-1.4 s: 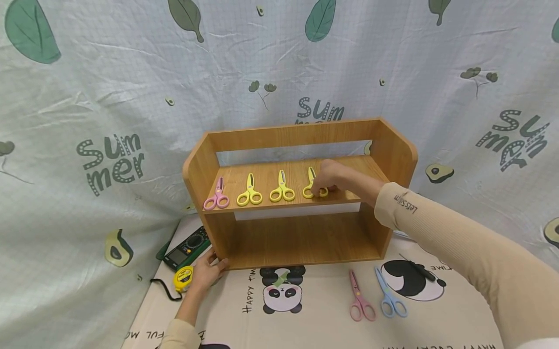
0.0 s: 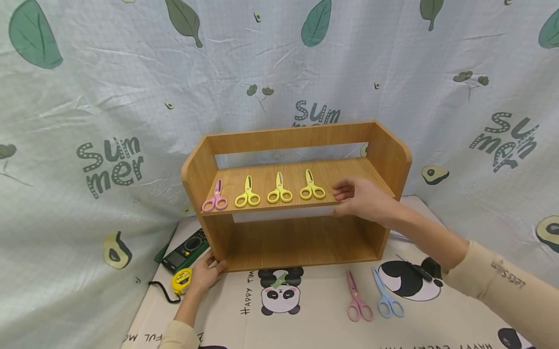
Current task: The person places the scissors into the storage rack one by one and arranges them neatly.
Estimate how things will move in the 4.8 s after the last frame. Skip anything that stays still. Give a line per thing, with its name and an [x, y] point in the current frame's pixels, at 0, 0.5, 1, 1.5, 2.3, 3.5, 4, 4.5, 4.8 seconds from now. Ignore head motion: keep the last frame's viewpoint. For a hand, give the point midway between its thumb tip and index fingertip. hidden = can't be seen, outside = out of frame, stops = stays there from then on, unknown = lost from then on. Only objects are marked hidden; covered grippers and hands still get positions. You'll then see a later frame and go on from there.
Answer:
pink craft scissors: [356, 299] [356, 299] [356, 299] [356, 299] [356, 298] [356, 300] [355, 300] [355, 297] [358, 287]
right hand: [327, 201] [352, 262] [358, 296] [359, 310] [359, 309] [356, 311] [354, 312] [353, 306] [357, 299]

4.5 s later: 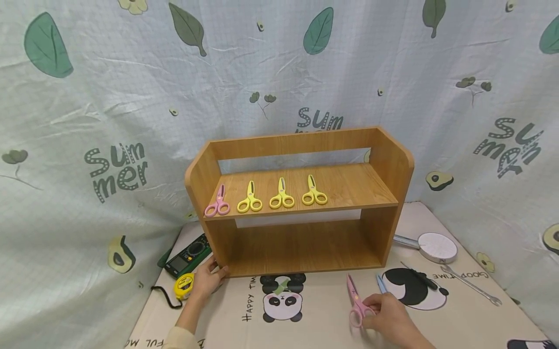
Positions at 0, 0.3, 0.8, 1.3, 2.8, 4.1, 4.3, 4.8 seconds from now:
pink craft scissors: [357, 303] [359, 294] [360, 274] [357, 231] [342, 189] stops
right hand: [356, 313] [360, 306] [363, 285] [357, 245] [340, 197] stops

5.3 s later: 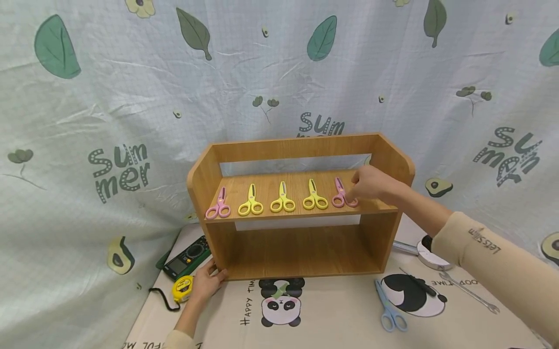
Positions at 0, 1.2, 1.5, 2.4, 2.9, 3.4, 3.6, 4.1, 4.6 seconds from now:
right hand: [347, 197] [394, 287] [394, 306] [388, 315] [388, 316] [387, 317] [388, 318] [391, 320] [392, 322]

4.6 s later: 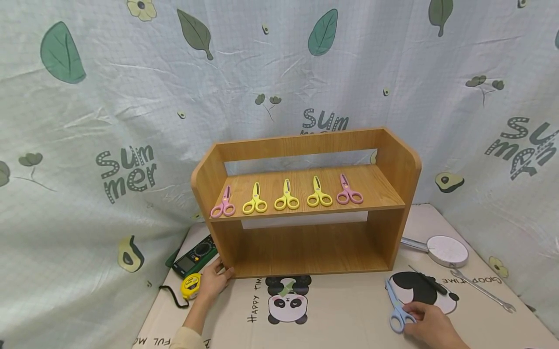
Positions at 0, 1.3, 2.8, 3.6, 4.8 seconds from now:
light blue craft scissors: [397, 309] [398, 291] [380, 192] [370, 184] [371, 188]
right hand: [400, 322] [401, 302] [381, 203] [368, 195] [374, 191]

